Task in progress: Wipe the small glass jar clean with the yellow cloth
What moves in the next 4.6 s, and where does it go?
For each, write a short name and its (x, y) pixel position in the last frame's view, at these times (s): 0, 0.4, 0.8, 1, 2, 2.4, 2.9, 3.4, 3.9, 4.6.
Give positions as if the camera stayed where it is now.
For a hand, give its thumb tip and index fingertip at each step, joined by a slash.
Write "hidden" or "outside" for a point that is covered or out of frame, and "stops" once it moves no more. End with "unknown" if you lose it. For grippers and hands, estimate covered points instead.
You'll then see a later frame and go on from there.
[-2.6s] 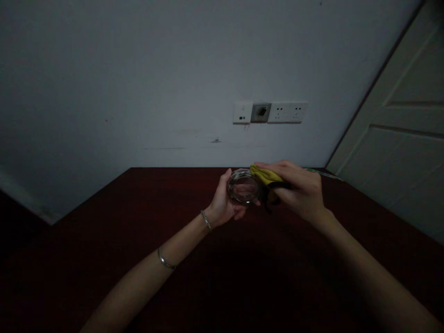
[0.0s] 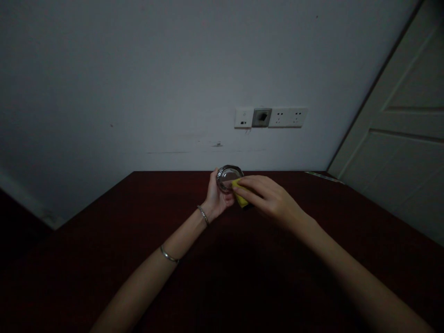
small clear glass jar: (230, 179) (230, 180) (229, 178) (231, 179) (240, 181) (241, 192) (237, 188) (231, 182) (231, 181) (238, 183)
yellow cloth with dark edge: (241, 195) (247, 190) (251, 186) (250, 188) (252, 191) (259, 184) (259, 181) (259, 181) (258, 187) (249, 195)
left hand: (218, 169)/(236, 180) (219, 169)/(236, 181) (218, 169)/(234, 182) (221, 171)/(238, 181) (230, 173)/(249, 185) (235, 178)/(248, 186) (226, 175)/(250, 189) (217, 170)/(242, 184) (218, 172)/(238, 181) (227, 176)/(244, 186)
right hand: (246, 198)/(233, 192) (251, 193)/(236, 184) (245, 200)/(233, 194) (243, 202)/(232, 195) (243, 204)/(231, 199) (252, 196)/(238, 189) (258, 191)/(243, 182) (257, 190)/(241, 182) (251, 196)/(236, 189) (241, 204)/(228, 198)

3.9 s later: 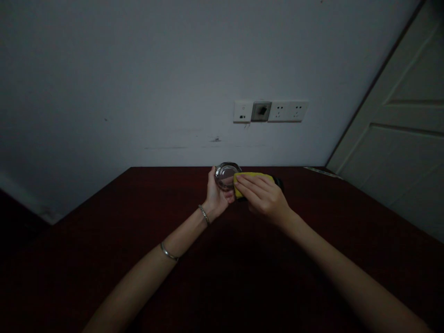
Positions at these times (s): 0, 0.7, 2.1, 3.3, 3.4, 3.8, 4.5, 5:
yellow cloth with dark edge: (255, 183) (247, 191) (246, 185) (250, 186) (250, 186) (256, 181) (250, 186) (258, 179)
left hand: (215, 168)/(235, 177) (224, 172)/(241, 182) (224, 169)/(241, 178) (225, 168)/(245, 177) (226, 168)/(245, 177) (224, 169)/(244, 182) (223, 167)/(240, 177) (220, 168)/(239, 182)
right hand: (248, 192)/(233, 186) (238, 201)/(225, 195) (228, 204)/(223, 189) (234, 205)/(227, 194) (234, 205)/(226, 195) (238, 199)/(230, 188) (234, 203)/(226, 194) (241, 195)/(233, 185)

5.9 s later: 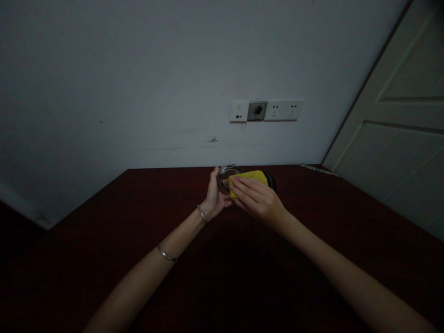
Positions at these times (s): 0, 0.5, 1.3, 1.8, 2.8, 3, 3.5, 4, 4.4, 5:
yellow cloth with dark edge: (251, 182) (253, 181) (253, 180) (245, 189) (246, 191) (245, 190) (256, 176) (251, 200) (240, 209) (239, 213)
left hand: (218, 168)/(235, 180) (216, 168)/(233, 182) (215, 169)/(232, 182) (216, 168)/(235, 176) (215, 168)/(234, 178) (214, 167)/(235, 177) (209, 169)/(233, 178) (209, 165)/(235, 174) (211, 165)/(235, 175) (229, 172)/(233, 174)
right hand: (235, 199)/(229, 190) (237, 196)/(230, 189) (241, 193)/(233, 185) (230, 205)/(224, 197) (231, 207)/(224, 201) (230, 208)/(224, 202) (256, 186)/(249, 179) (227, 210)/(226, 209) (222, 225)/(222, 222) (247, 182)/(238, 178)

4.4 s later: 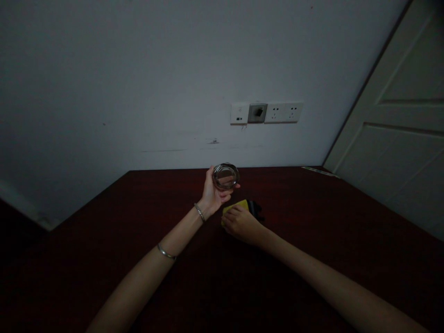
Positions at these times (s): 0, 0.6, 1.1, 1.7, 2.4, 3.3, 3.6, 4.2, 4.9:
small clear glass jar: (226, 177) (231, 176) (231, 186) (234, 188) (232, 192) stops
left hand: (212, 167)/(236, 177) (230, 175)/(234, 176) (237, 201)/(235, 173) (238, 203)/(232, 171) (236, 205)/(229, 178) (236, 206)/(230, 179) (236, 206)/(230, 180) (231, 205)/(227, 183) (230, 203)/(229, 193)
right hand: (223, 227)/(223, 224) (247, 184)/(238, 180) (241, 197)/(236, 178) (241, 196)/(238, 181) (239, 198)/(235, 188) (239, 199)/(236, 189) (239, 199)/(235, 189) (243, 199)/(240, 187) (239, 204)/(236, 188)

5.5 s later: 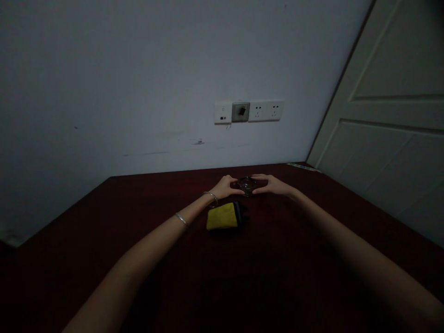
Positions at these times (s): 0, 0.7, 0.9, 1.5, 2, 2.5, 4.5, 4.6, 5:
small clear glass jar: (247, 185) (298, 197) (299, 197) (300, 199) (300, 200) stops
left hand: (244, 194)/(240, 188) (300, 208)/(286, 199) (302, 208)/(287, 199) (303, 211)/(288, 201) (302, 212)/(286, 196) (234, 188)/(229, 180) (197, 202)/(195, 193) stops
right hand: (253, 193)/(248, 179) (308, 204)/(296, 189) (310, 205)/(298, 190) (311, 206)/(299, 192) (313, 207)/(301, 190) (340, 186)/(330, 185) unknown

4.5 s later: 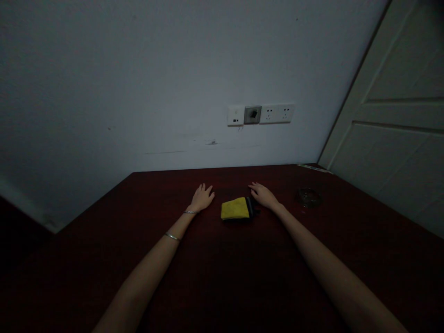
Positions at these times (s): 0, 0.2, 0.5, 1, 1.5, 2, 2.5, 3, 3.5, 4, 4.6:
small clear glass jar: (307, 198) (307, 198) (307, 198) (307, 198) (310, 196) (311, 196) (312, 196) (307, 188) (256, 171) (228, 177) (181, 195)

